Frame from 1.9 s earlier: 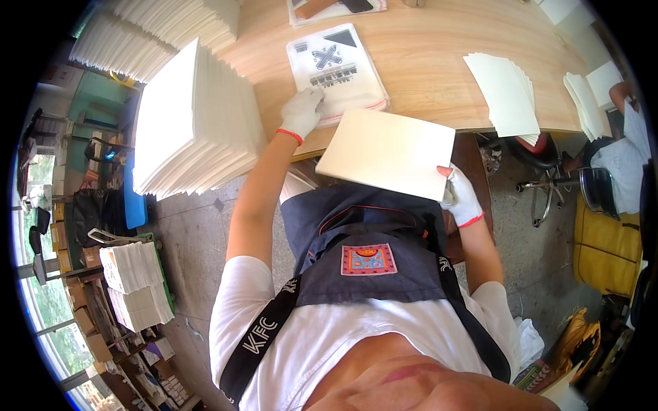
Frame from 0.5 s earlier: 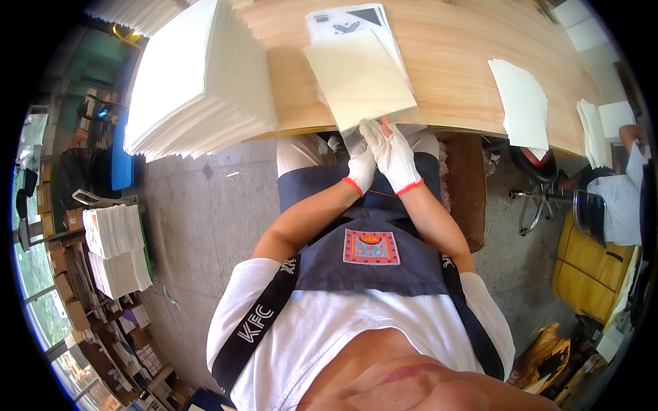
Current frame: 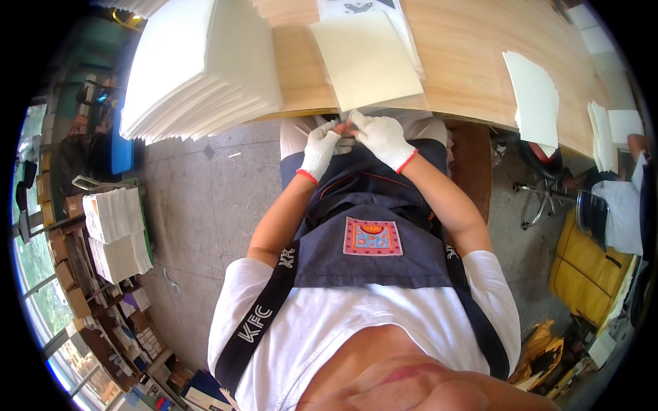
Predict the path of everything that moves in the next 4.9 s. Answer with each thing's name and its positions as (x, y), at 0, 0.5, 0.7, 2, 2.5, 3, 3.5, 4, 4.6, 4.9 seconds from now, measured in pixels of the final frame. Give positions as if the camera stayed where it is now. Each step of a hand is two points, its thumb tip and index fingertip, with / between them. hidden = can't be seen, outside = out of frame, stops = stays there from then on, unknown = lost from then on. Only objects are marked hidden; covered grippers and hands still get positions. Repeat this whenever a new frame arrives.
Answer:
cream paper sheets: (365, 60) (365, 69) (360, 69) (172, 46) stops
cream paper sheets: (532, 98) (532, 98) (532, 98) (532, 98) (532, 98) (527, 98) (538, 91) (423, 112) (412, 106) (411, 116)
clear printed plastic bag: (366, 63) (365, 74) (361, 74) (172, 46) stops
left hand: (340, 126)/(346, 129) (323, 137)/(322, 133) (325, 127)/(329, 119) (125, 118)/(126, 99) (242, 166)/(239, 155) (326, 115)/(333, 107) (331, 66)/(342, 57) (327, 61)/(336, 56) (343, 78)/(337, 61) (373, 88)/(391, 84)
right hand: (355, 129)/(357, 123) (467, 173)/(469, 168) (446, 152)/(450, 138) (211, 42)/(228, 53) (493, 122)/(485, 124) (534, 134)/(527, 132) (545, 121)/(543, 123) (459, 152)/(451, 139) (432, 153)/(427, 142) (422, 165)/(415, 155)

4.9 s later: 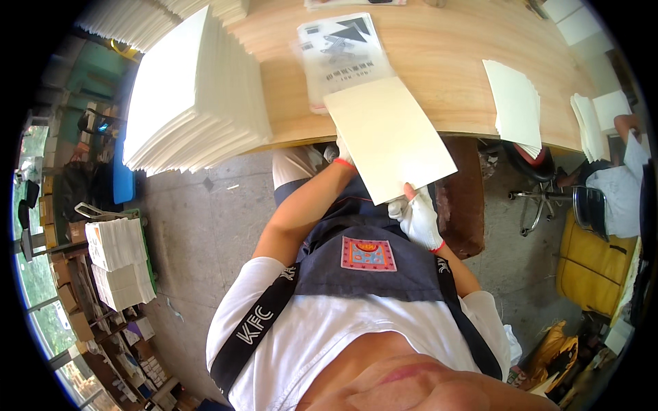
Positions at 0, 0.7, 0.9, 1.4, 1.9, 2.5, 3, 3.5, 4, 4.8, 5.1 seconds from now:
cream paper sheets: (391, 138) (373, 126) (363, 92) (357, 88) (357, 97) (348, 101) (305, 78) (164, 78) stops
cream paper sheets: (514, 103) (514, 103) (514, 103) (514, 103) (514, 103) (514, 103) (514, 103) (514, 103) (514, 103) (505, 126) (492, 118)
clear printed plastic bag: (347, 70) (357, 95) (363, 95) (358, 91) (359, 102) (348, 101) (305, 78) (164, 78) stops
left hand: (358, 114)/(375, 109) (352, 154)/(365, 149) (365, 161)/(371, 154) (330, 155)/(337, 156) (318, 158)/(318, 154) (319, 141)/(314, 149) (266, 140)/(257, 147) (140, 163)/(135, 149) (264, 179)/(264, 169) (332, 103)/(334, 93) (320, 95)/(327, 86)
right hand: (407, 184)/(400, 175) (388, 169)/(386, 159) (384, 138)/(374, 135) (343, 157)/(345, 150) (460, 189)/(460, 188) (395, 129)/(403, 129) (359, 110)/(355, 118) (238, 57)/(245, 79) (512, 143)/(505, 146) (513, 159)/(509, 156) (510, 160)/(508, 149)

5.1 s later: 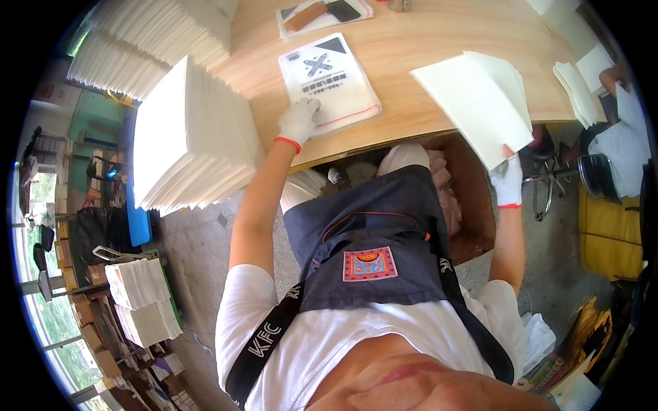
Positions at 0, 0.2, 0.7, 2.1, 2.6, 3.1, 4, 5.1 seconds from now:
cream paper sheets: (473, 108) (397, 151) (380, 137) (364, 159) (349, 123) (344, 113) (343, 113) (337, 126)
clear printed plastic bag: (328, 82) (328, 82) (320, 79) (334, 104) (342, 108) (343, 116) (342, 116) (337, 126)
left hand: (310, 120)/(315, 111) (305, 116)/(311, 108) (308, 117)/(318, 104) (356, 164)/(361, 158) (342, 157)/(350, 152) (359, 171)/(364, 167) (331, 176)/(338, 178) (311, 167)/(309, 173)
right hand: (503, 146)/(500, 135) (454, 161)/(441, 149) (421, 164)/(416, 153) (392, 196)/(389, 189) (369, 161)/(363, 155) (364, 151)/(362, 161) (346, 179)/(345, 174) (390, 143)/(399, 145)

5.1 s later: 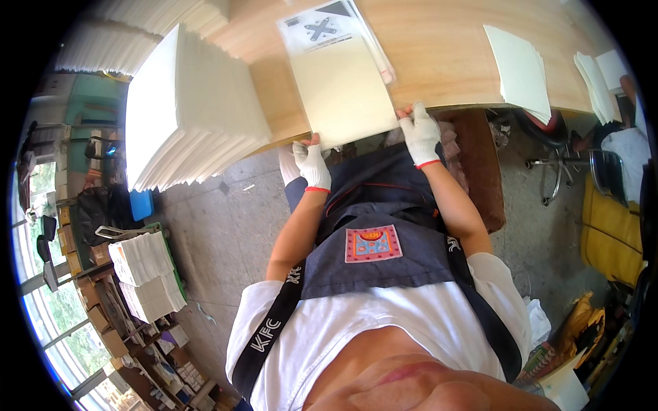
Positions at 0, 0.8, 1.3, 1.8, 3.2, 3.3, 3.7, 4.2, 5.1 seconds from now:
cream paper sheets: (343, 92) (146, 100) stops
cream paper sheets: (517, 69) (517, 69) (517, 69) (517, 69) (389, 109) (390, 107) (389, 119) (379, 126) (377, 110)
clear printed plastic bag: (343, 92) (146, 100) stops
clear printed plastic bag: hidden (333, 48) (333, 48) (333, 48) (330, 44) (330, 44) (334, 56) (334, 73) (357, 82)
left hand: (315, 135)/(313, 142) (125, 176)/(125, 163) (249, 192)/(246, 181) (313, 138)/(316, 129) (313, 88)/(324, 75) (317, 90)/(325, 76) (358, 97)/(364, 89) (355, 125)/(360, 117) (377, 154)/(378, 147)
right hand: (401, 113)/(409, 115) (176, 100)/(199, 110) (479, 94)/(475, 96) (512, 102)/(507, 104) (425, 140)/(420, 129) (423, 142)/(417, 131) (424, 158)/(411, 154) (412, 158)/(407, 154) (402, 149)/(397, 145)

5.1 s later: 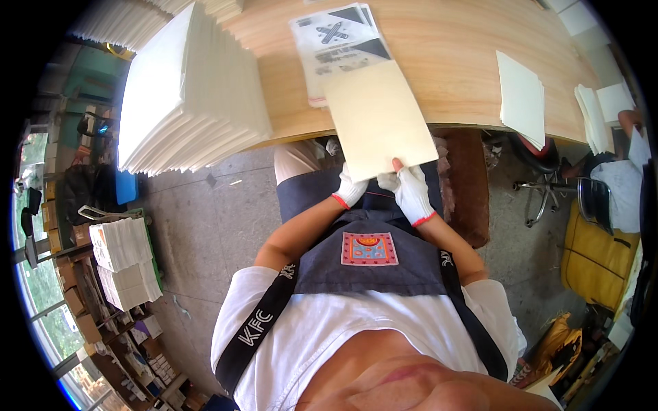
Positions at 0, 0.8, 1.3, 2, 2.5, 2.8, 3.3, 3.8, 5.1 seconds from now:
cream paper sheets: (378, 119) (369, 87) (366, 94) (369, 94) (363, 98) (356, 103) (206, 82) (153, 87) (153, 87)
cream paper sheets: (521, 96) (521, 96) (521, 96) (521, 96) (521, 96) (521, 96) (521, 96) (521, 96) (520, 111)
clear printed plastic bag: (362, 89) (369, 89) (367, 99) (369, 99) (363, 98) (356, 103) (206, 82) (153, 87) (153, 87)
clear printed plastic bag: hidden hidden hidden hidden hidden hidden (331, 50) (331, 50) (347, 48)
left hand: (373, 163)/(375, 155) (340, 145)/(344, 149) (334, 152)/(339, 157) (327, 155)/(329, 156) (335, 153)/(329, 154) (324, 144)/(320, 142) (151, 157)/(145, 139) (169, 178)/(170, 164) (326, 90)/(334, 80)
right hand: (399, 160)/(394, 155) (351, 152)/(354, 145) (440, 149)/(436, 141) (473, 181)/(473, 178) (405, 146)/(406, 140) (412, 131)/(414, 137) (298, 83)/(300, 96) (345, 62)/(335, 75) (519, 145)/(520, 139)

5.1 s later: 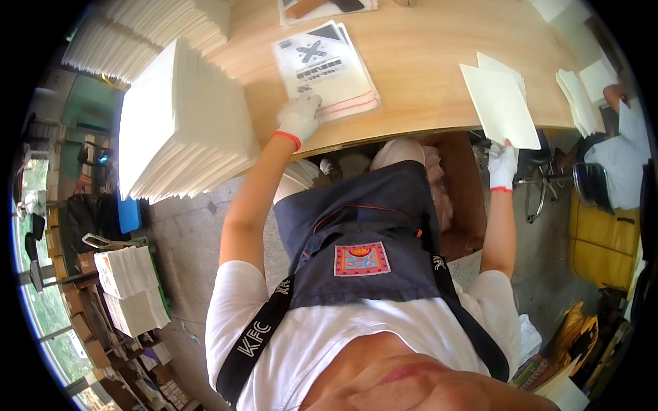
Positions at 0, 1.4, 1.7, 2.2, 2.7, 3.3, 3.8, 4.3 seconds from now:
cream paper sheets: (500, 106) (364, 130) (364, 130) (349, 142) (340, 118) (324, 103) (324, 110) (319, 115)
clear printed plastic bag: (322, 70) (306, 73) (311, 77) (301, 95) (337, 112) (325, 106) (326, 115) (319, 115)
left hand: (309, 112)/(316, 102) (305, 123)/(297, 110) (322, 114)/(317, 108) (321, 133)/(334, 122) (356, 166)/(358, 159) (323, 165)/(328, 166) (306, 175)/(309, 173) (305, 162)/(300, 167)
right hand: (505, 140)/(505, 134) (407, 167)/(403, 152) (408, 167)/(404, 153) (397, 172)/(391, 165) (376, 157)/(371, 153) (339, 166)/(337, 160) (456, 176)/(457, 175) (368, 140)/(374, 134)

